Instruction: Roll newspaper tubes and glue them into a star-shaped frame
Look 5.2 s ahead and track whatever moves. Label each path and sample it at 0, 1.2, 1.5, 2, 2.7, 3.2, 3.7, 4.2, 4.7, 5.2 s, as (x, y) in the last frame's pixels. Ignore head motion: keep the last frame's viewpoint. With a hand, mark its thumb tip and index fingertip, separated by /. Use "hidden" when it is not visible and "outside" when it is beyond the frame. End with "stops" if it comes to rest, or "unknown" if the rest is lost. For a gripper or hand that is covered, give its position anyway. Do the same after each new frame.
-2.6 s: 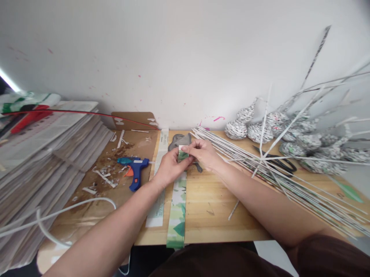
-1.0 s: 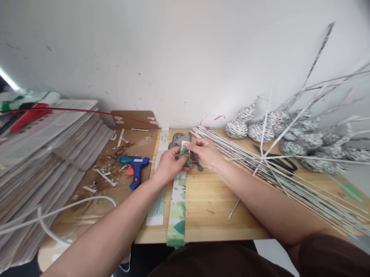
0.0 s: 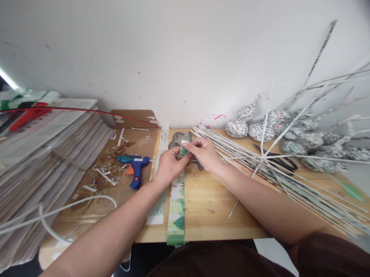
left hand: (192, 155)/(189, 157) (188, 147)/(189, 149) (187, 146)/(189, 148) (186, 146)/(189, 147) (185, 144)/(187, 147) (187, 147)/(189, 147) (186, 146)/(188, 145) (191, 154)/(191, 149) stops
right hand: (183, 143)/(190, 149) (184, 148)/(185, 150) (185, 147)/(185, 150) (184, 146)/(186, 150) (189, 148)/(189, 152) (185, 146)/(185, 149) (186, 145)/(188, 148) (183, 145)/(191, 149) (183, 146)/(187, 149) (186, 145)/(188, 150)

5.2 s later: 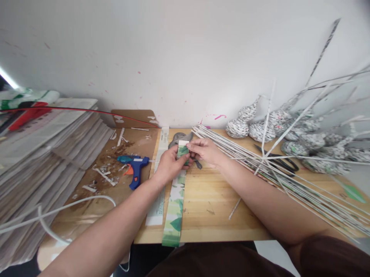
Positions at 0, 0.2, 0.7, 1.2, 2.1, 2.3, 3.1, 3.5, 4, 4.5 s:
green-printed newspaper strip: (176, 194) (177, 194) (177, 194) (178, 194) (178, 194) (179, 194) (179, 194) (182, 191) (189, 191) (190, 193)
grey cloth: (178, 138) (178, 138) (178, 138) (178, 138) (178, 138) (178, 138) (178, 138) (178, 138) (185, 142) (185, 153)
left hand: (192, 154)/(190, 152) (191, 154)/(189, 150) (190, 160)/(190, 149) (194, 158)/(191, 150) (196, 156)/(192, 158) (194, 155)/(193, 160) (195, 155)/(194, 159) (190, 148)/(192, 152) (183, 151)/(184, 142) (183, 148)/(180, 154)
right hand: (185, 145)/(188, 151) (185, 144)/(188, 150) (185, 144)/(190, 150) (183, 144)/(192, 149) (182, 148)/(187, 152) (181, 148)/(188, 152) (183, 145)/(189, 149) (187, 141)/(192, 147) (195, 141)/(198, 146) (189, 149)/(194, 152)

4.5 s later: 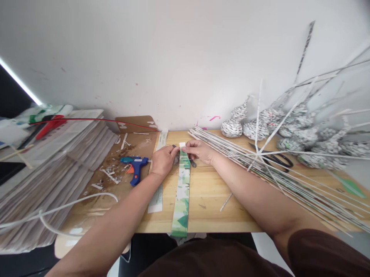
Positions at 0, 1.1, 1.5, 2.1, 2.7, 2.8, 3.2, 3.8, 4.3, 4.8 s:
green-printed newspaper strip: (183, 189) (176, 189) (174, 190) (171, 190) (172, 190) (173, 190) stops
grey cloth: (177, 152) (166, 141) stops
left hand: (178, 148)/(176, 154) (185, 154)/(185, 156) (186, 156)/(186, 156) (187, 156)/(185, 154) (187, 157)/(186, 159) stops
right hand: (182, 149)/(187, 152) (177, 147)/(180, 153) (177, 148)/(178, 152) (176, 148)/(179, 151) (175, 149)/(180, 152) (175, 149)/(181, 152) (175, 148)/(184, 150) (175, 150)/(179, 154) stops

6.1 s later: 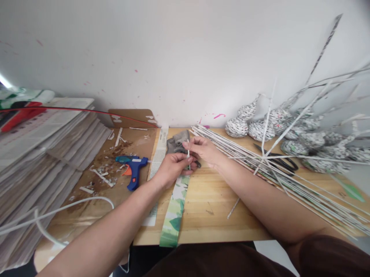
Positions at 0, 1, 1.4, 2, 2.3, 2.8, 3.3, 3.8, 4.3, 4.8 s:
green-printed newspaper strip: (179, 194) (180, 193) (181, 193) (181, 191) (181, 191) (181, 189) (182, 190) (180, 188) stops
left hand: (197, 159)/(196, 160) (198, 160)/(199, 163) (199, 161)/(199, 165) (200, 161)/(199, 166) (200, 162)/(200, 166) (198, 159)/(199, 163) (199, 160)/(199, 165) (199, 161)/(199, 167) stops
right hand: (183, 143)/(192, 148) (184, 147)/(187, 151) (185, 146)/(189, 150) (185, 147)/(187, 150) (184, 148)/(188, 151) (187, 149)/(186, 151) (190, 141)/(185, 134) (186, 143)/(188, 147) (187, 142)/(186, 147) (188, 140)/(192, 145)

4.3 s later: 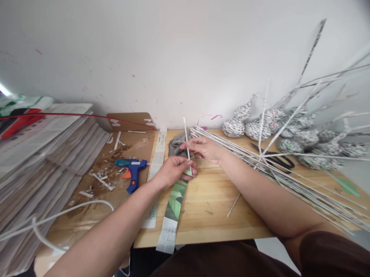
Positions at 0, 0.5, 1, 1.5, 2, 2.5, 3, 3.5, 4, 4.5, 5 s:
green-printed newspaper strip: (179, 188) (179, 187) (180, 186) (180, 185) (181, 184) (184, 184) stops
left hand: (197, 162)/(197, 167) (198, 162)/(197, 169) (197, 162)/(197, 168) (197, 161)/(197, 168) (198, 163)/(198, 169) (198, 163)/(199, 169) (199, 166)/(201, 171) (200, 168)/(201, 172) (201, 173)/(202, 174) (201, 169)/(202, 173) (199, 167)/(201, 172)

